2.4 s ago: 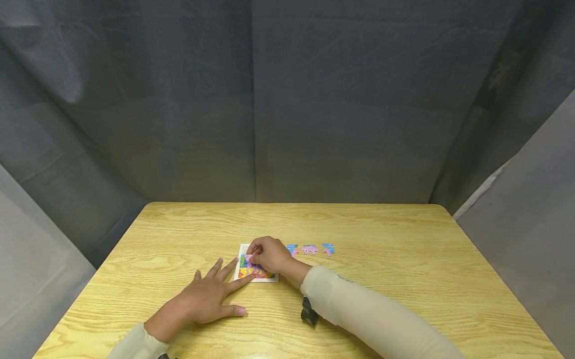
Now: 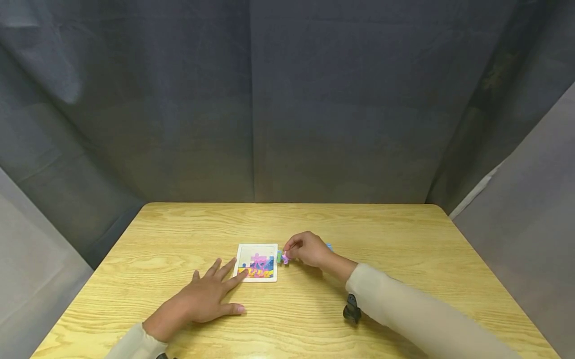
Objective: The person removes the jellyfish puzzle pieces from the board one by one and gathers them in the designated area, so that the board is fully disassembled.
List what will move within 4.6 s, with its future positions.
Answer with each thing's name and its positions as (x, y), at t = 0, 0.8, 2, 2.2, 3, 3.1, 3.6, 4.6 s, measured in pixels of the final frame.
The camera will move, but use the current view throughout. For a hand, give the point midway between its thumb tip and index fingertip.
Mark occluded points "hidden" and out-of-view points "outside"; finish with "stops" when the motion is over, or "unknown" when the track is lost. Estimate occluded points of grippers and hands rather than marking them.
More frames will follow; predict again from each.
green and pink puzzle piece: (283, 257) (292, 266) hidden hidden hidden hidden hidden hidden
right hand: (294, 252) (304, 261) (276, 255) (272, 255) (265, 258) (265, 258) (266, 259) (265, 252)

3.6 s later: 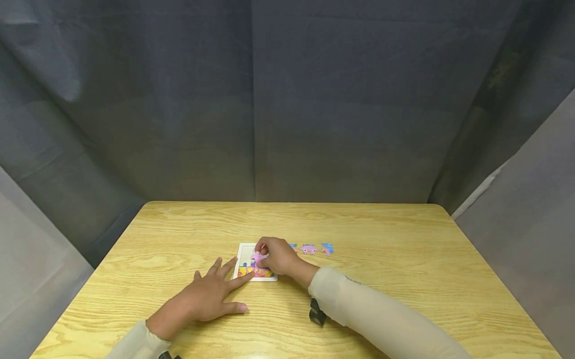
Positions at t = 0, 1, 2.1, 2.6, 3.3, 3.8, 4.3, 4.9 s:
pink and purple tentacle puzzle piece: (258, 258) (257, 258) (291, 258) (310, 261) (314, 267) stops
right hand: (266, 258) (266, 252) (300, 250) (319, 254) (323, 260) (323, 260) (313, 256) (285, 256)

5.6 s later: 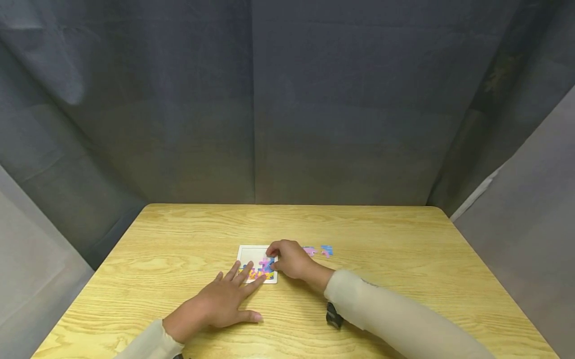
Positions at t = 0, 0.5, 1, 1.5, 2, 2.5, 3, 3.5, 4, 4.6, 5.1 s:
pink and blue puzzle piece: (267, 263) (267, 263) (267, 262) (267, 261) (269, 255) (291, 253) (314, 256) (331, 268) stops
right hand: (278, 261) (277, 261) (276, 259) (276, 258) (279, 252) (297, 250) (321, 253) (339, 263) (338, 266) (338, 265) (324, 257)

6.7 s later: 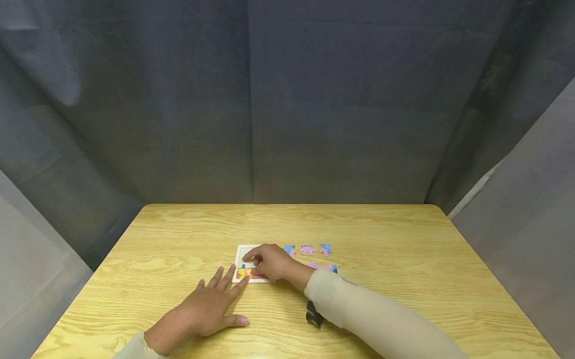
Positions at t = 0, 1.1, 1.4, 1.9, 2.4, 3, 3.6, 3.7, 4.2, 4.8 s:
yellow corner puzzle piece with blue tab: (242, 272) (241, 271) (241, 271) (242, 270) (245, 265) (251, 260) (274, 266) (277, 270) (290, 283) (293, 291)
right hand: (259, 266) (258, 266) (256, 266) (257, 264) (258, 259) (264, 252) (285, 258) (288, 260) (301, 273) (304, 281)

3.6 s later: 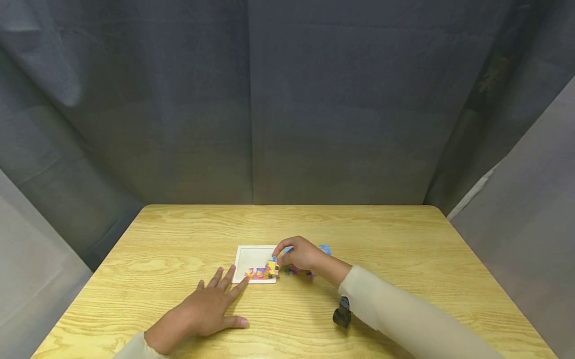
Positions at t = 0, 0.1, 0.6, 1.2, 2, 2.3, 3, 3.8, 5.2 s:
yellow corner puzzle piece with blue tab: (273, 266) (277, 270) (289, 284) (292, 291) stops
right hand: (284, 258) (287, 261) (301, 274) (303, 282) (299, 280) (291, 276) (274, 266) (268, 270) (268, 271)

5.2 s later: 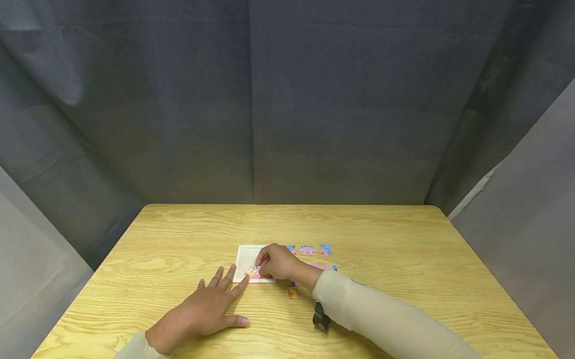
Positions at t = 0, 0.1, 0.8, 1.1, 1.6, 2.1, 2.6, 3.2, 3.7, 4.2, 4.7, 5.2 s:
orange and pink puzzle piece: (253, 272) (253, 272) (257, 269) (264, 268) (283, 271) (305, 278) (315, 289) stops
right hand: (269, 270) (269, 270) (271, 265) (278, 264) (296, 266) (317, 271) (326, 280) (327, 285) (326, 285) (321, 278) (300, 271) (282, 268)

